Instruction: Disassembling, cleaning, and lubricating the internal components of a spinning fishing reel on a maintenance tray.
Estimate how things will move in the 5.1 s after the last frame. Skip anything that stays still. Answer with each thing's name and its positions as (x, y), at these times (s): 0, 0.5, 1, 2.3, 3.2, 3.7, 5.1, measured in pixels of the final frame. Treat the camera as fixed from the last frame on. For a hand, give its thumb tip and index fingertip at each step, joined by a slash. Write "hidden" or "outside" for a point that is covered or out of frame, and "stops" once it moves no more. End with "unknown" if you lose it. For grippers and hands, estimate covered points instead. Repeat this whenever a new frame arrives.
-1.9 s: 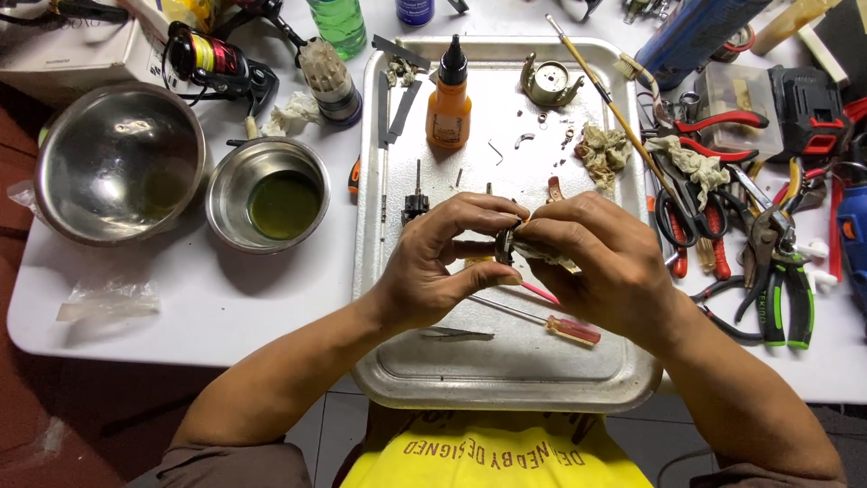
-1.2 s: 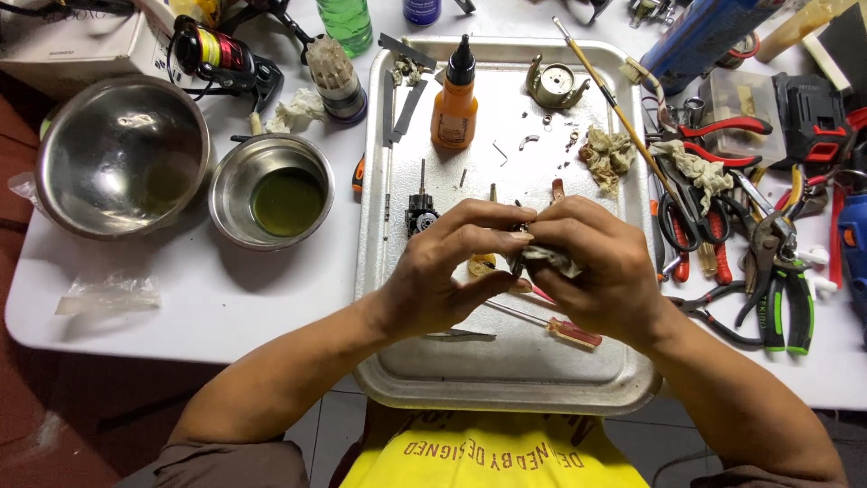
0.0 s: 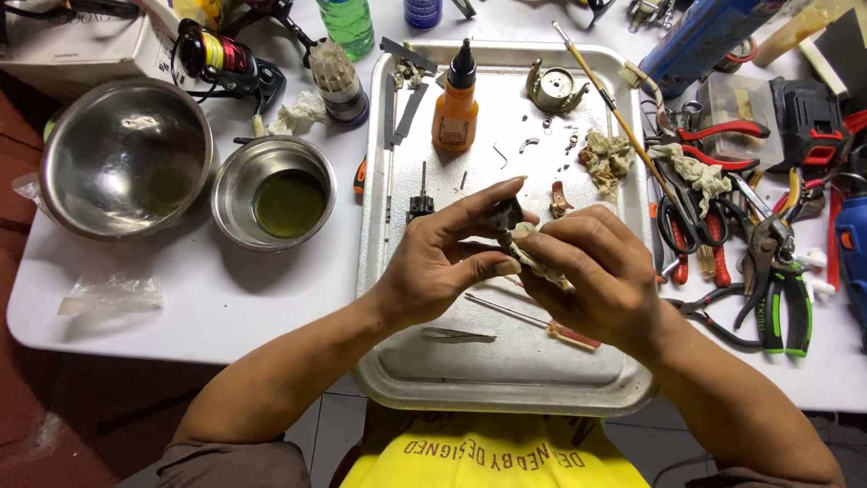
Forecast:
black reel side cover: (507, 222) (520, 245) (525, 258) (525, 258) (509, 265) (512, 275) (455, 195)
crumpled whitish wiping tissue: (535, 253) (559, 270) (553, 248) (560, 252) (615, 226) (618, 207) (622, 203)
left hand: (515, 266)/(516, 181) (520, 282)/(538, 202) (524, 280)/(531, 224) (524, 292)/(537, 217) (480, 277)/(533, 226) (480, 286)/(543, 239) (428, 210)/(470, 157)
right hand: (519, 262)/(523, 234) (531, 280)/(532, 248) (538, 261)/(523, 244) (547, 269)/(535, 253) (596, 241)/(608, 226) (577, 227)/(591, 182) (519, 301)/(547, 281)

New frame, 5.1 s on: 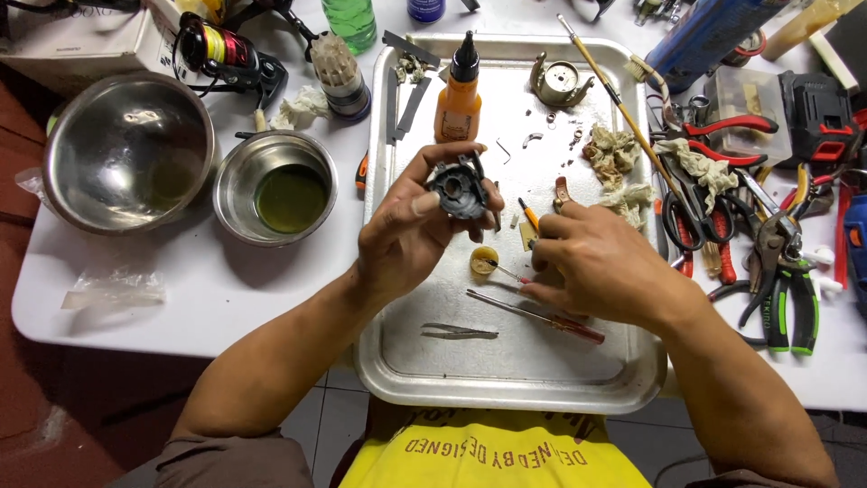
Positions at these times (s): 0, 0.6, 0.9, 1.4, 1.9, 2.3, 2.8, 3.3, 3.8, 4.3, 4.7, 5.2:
black reel side cover: (459, 190) (440, 173) (455, 185) (460, 176) (467, 181) (473, 189) (503, 224) (508, 227) (513, 234) (516, 229) (522, 236) (521, 245)
small pink-handled brush: (527, 282) (535, 264) (591, 265) (530, 244) (527, 242) (602, 246) (601, 254) (590, 266) (605, 264) (600, 263) (618, 224) (622, 233)
left hand: (432, 205)/(475, 151) (408, 188)/(461, 133) (425, 204)/(463, 150) (446, 183)/(465, 142) (448, 192)/(478, 148) (450, 200)/(488, 157) (482, 215)/(523, 200) (497, 227)/(524, 195) (501, 232)/(535, 206) (505, 247)/(532, 197) (508, 259)/(545, 206) (505, 250)/(550, 220)
right hand: (523, 298)/(551, 277) (533, 269)/(522, 255) (594, 253)/(567, 259) (521, 257)/(502, 246) (518, 258)/(501, 246) (581, 257)/(565, 245) (576, 254)/(566, 235) (565, 265)/(565, 240) (578, 262)/(579, 240) (569, 258)/(574, 240) (587, 229)/(582, 225) (587, 238)/(578, 230)

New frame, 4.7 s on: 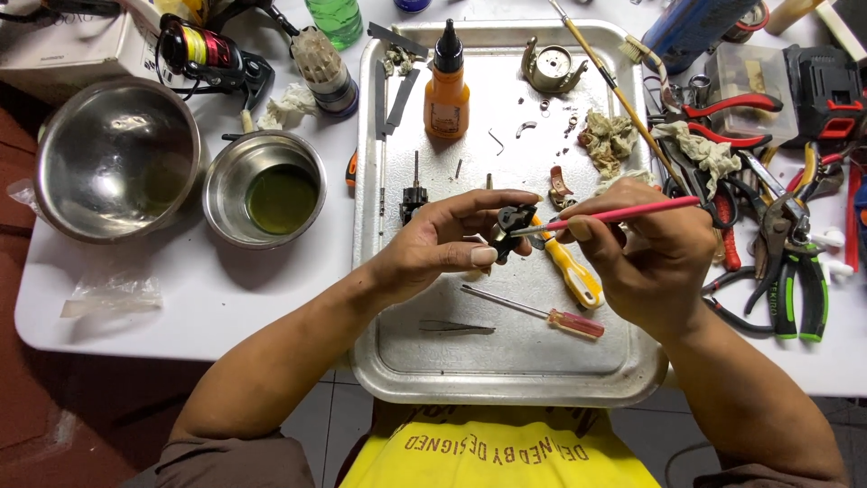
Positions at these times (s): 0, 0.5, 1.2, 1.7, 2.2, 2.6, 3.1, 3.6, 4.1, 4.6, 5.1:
black reel side cover: (508, 232) (507, 242) (498, 238) (501, 241) (496, 259) (499, 260) (508, 255) (508, 253) (502, 247) (502, 251) (501, 257)
small pink-handled brush: (604, 217) (608, 227) (602, 269) (586, 282) (614, 259) (609, 259) (608, 262) (611, 259) (614, 254) (614, 248) (611, 266)
left hand: (493, 257)/(532, 200) (490, 247)/(538, 214) (482, 221)/(536, 223) (482, 229)/(532, 217) (469, 254)/(541, 232) (476, 262)/(541, 232) (481, 275)/(538, 226) (487, 266)/(532, 220) (483, 235)/(535, 222) (488, 227)/(533, 239) (492, 237)/(536, 246)
right hand: (574, 223)/(569, 219) (573, 232)/(565, 224) (573, 260)/(566, 250) (544, 305)/(545, 269) (588, 256)/(566, 259) (583, 266)/(556, 263) (576, 267)/(553, 261) (594, 294)/(562, 257) (578, 250)/(568, 244) (582, 242)/(567, 243) (579, 260)/(560, 261)

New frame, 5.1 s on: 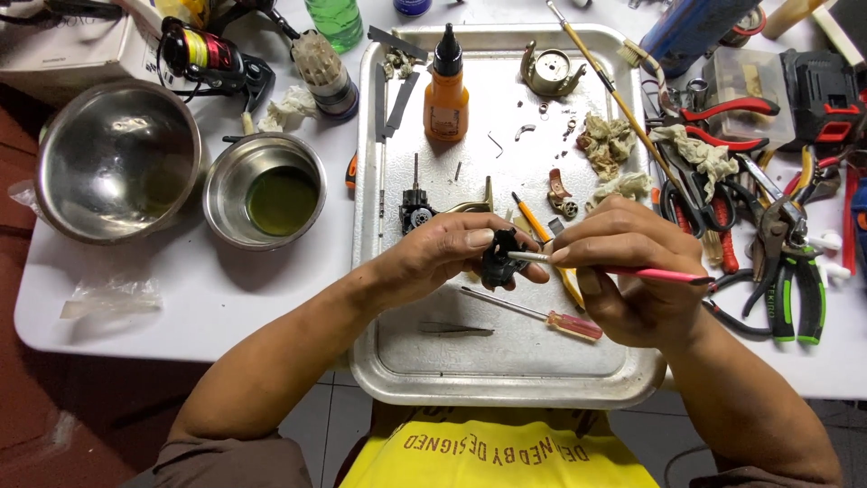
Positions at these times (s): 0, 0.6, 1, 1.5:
black reel side cover: (500, 259) (433, 162) (384, 137) (391, 161)
small pink-handled brush: (610, 268) (597, 210) (539, 200) (527, 273)
left hand: (492, 239)/(535, 248) (414, 184)/(444, 128) (359, 164)/(396, 90) (355, 187)/(414, 122)
right hand: (577, 262)/(559, 263) (579, 224)/(560, 195) (539, 219)/(516, 189) (528, 288)/(520, 261)

